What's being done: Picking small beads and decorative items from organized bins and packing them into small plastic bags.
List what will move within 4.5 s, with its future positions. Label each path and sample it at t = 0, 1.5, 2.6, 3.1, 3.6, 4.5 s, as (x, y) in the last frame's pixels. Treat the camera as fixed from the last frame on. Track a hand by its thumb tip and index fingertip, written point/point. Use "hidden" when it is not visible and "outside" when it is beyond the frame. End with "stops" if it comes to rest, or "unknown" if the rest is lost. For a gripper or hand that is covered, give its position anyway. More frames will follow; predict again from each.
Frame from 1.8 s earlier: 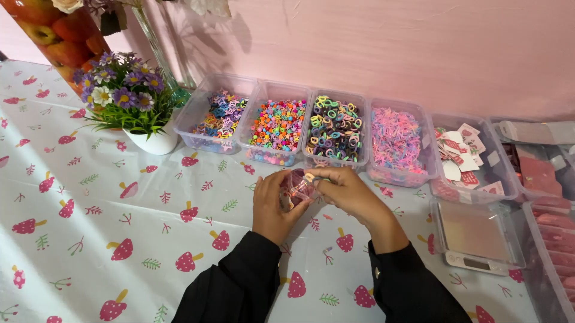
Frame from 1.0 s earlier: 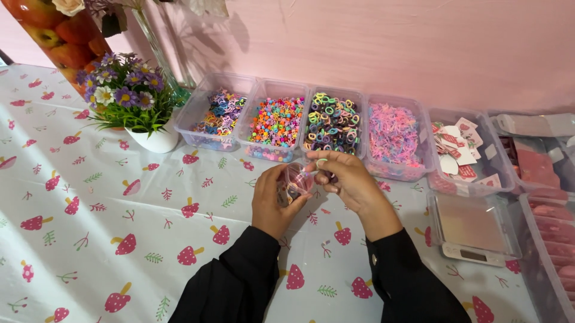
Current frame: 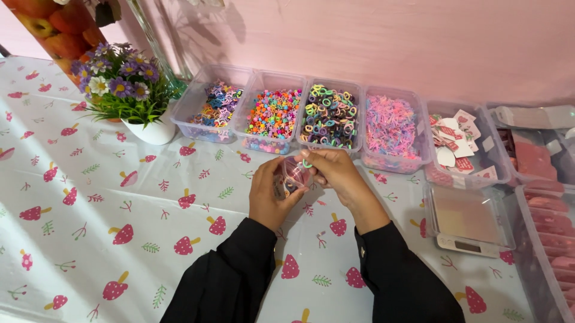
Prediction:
pink zip pouch with hair ties: (291, 177) (361, 193) (363, 195) (364, 194) (343, 183) (287, 158)
small bunch of hair ties: (308, 164) (383, 181) (372, 193) (371, 194) hidden hidden
left hand: (306, 191)/(281, 159) (375, 211)/(357, 173) (376, 212)/(360, 176) (377, 209)/(358, 177) (358, 190)/(332, 167) (309, 161)/(274, 145)
right hand: (303, 151)/(299, 158) (391, 186)/(379, 165) (392, 189)/(377, 155) (395, 167)/(382, 149) (398, 166)/(383, 162) (324, 135)/(322, 131)

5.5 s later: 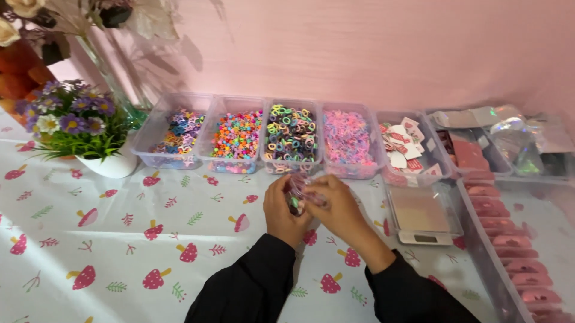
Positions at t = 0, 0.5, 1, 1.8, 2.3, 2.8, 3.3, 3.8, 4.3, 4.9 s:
pink zip pouch with hair ties: (298, 195) (320, 217) (319, 211) (316, 211) (316, 213) (315, 214) (310, 213) (364, 205) outside outside
left hand: (309, 203)/(289, 177) (324, 208)/(321, 197) (322, 207)/(320, 200) (317, 206)/(317, 202) (316, 206)/(317, 203) (303, 198)/(311, 198) (305, 197)/(304, 195) (299, 193)/(305, 198) (298, 195)/(303, 200) (299, 196)/(302, 202)
right hand: (306, 205)/(303, 192) (327, 209)/(327, 213) (327, 207)/(325, 204) (321, 207)/(333, 194) (320, 207)/(330, 196) (333, 200)/(328, 194) (338, 198)/(333, 191) (403, 203)/(400, 190) outside outside

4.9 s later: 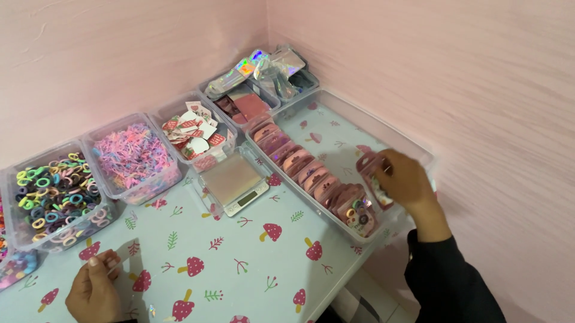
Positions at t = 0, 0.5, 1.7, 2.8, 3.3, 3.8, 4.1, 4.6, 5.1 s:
pink zip pouch with hair ties: (376, 179) (325, 119) (277, 117) (277, 112) stops
pink holographic zip pouch: (252, 106) (252, 106) (252, 106) (252, 106) (252, 106) (217, 132) (189, 153) (121, 203) (96, 241)
left hand: (91, 255)/(108, 254) (91, 258)/(107, 253) (95, 258)/(109, 253) (109, 256)/(118, 252) (145, 264)/(129, 248) (142, 253)/(126, 243) (142, 259)/(126, 245) (114, 260)/(105, 250) (122, 264)/(79, 238)
right hand: (375, 166)/(371, 167) (330, 110)/(327, 107) (287, 109)/(283, 101) (312, 53)/(308, 53) (243, 87)/(242, 86) (235, 110)/(238, 110) (222, 97)/(220, 102) (117, 192)/(123, 201) (105, 224)/(105, 230)

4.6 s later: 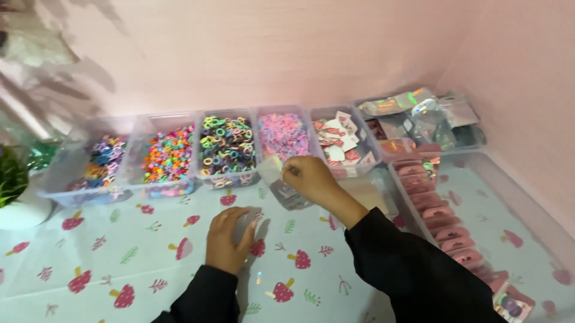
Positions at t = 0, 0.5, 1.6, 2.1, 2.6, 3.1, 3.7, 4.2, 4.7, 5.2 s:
pink holographic zip pouch: (283, 183) (251, 203) (241, 215) (246, 219) (234, 214) stops
left hand: (253, 224)/(249, 212) (258, 231)/(245, 195) (257, 222)/(228, 198) (260, 226)/(237, 200) (247, 222)/(223, 196) (244, 223)/(218, 198) stops
right hand: (283, 173)/(283, 181) (257, 191)/(255, 196) (261, 210)/(248, 205) (256, 215)/(252, 213) (350, 148)/(351, 148) (340, 169)/(349, 160) (358, 134)/(356, 118) (341, 144)/(348, 130) (345, 142)/(342, 138) (347, 134)/(351, 106)

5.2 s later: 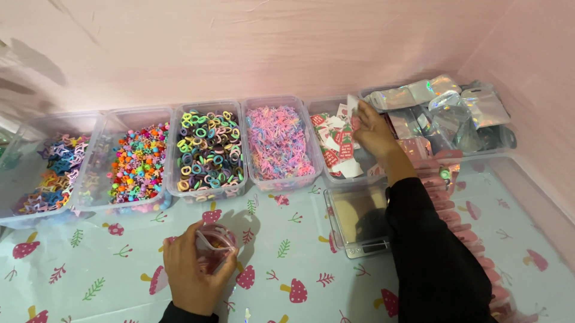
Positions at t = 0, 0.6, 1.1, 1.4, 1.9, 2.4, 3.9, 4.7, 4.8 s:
strawberry thank-you sticker: hidden hidden hidden hidden hidden (349, 134) (330, 139) (229, 234) (232, 233)
handful of paper stickers: hidden (327, 130) (356, 116) (354, 115) (349, 127) (342, 152) hidden hidden hidden
right hand: (354, 136)/(360, 101) (345, 142)/(332, 127) (361, 126)/(367, 116) (356, 127)/(370, 121) (358, 129)/(359, 111) (347, 126)/(349, 122) (336, 139)/(323, 125) (233, 231)/(227, 214) (234, 228)/(236, 214)

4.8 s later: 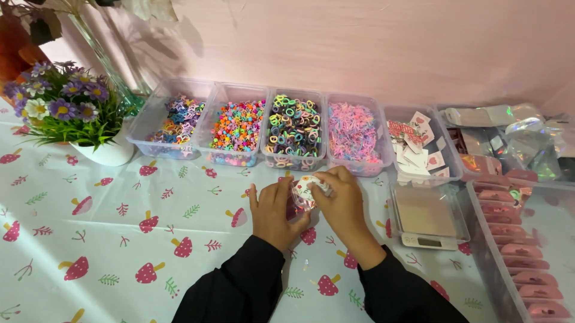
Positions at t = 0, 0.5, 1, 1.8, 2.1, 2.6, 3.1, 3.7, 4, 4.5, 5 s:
pink holographic zip pouch: (295, 205) (295, 207) (290, 205) (298, 198) (286, 192) (213, 180) (218, 179) (219, 179) (224, 181) (259, 196) (277, 190)
strawberry thank-you sticker: (307, 191) (300, 189) (296, 188) hidden hidden hidden hidden hidden hidden hidden hidden
small bunch of colorful hair ties: hidden hidden hidden hidden hidden hidden (298, 124) (304, 123) (308, 125) (285, 185) (300, 187)
left hand: (311, 213)/(292, 178) (312, 211)/(286, 179) (306, 206)/(281, 175) (303, 207)/(289, 178) (296, 201)/(275, 172) (228, 189)/(199, 164) (230, 189)/(202, 164) (232, 190)/(204, 162) (237, 191)/(210, 164) (268, 210)/(248, 179) (289, 205)/(266, 172)
right hand: (310, 187)/(313, 176) (307, 185)/(312, 188) (297, 195)/(307, 184) (289, 202)/(294, 207) (295, 197)/(294, 193) (290, 140)/(292, 130) (293, 132)/(295, 120) (300, 118)/(300, 113) (305, 111)/(310, 114) (274, 179)/(276, 178) (289, 172)/(282, 170)

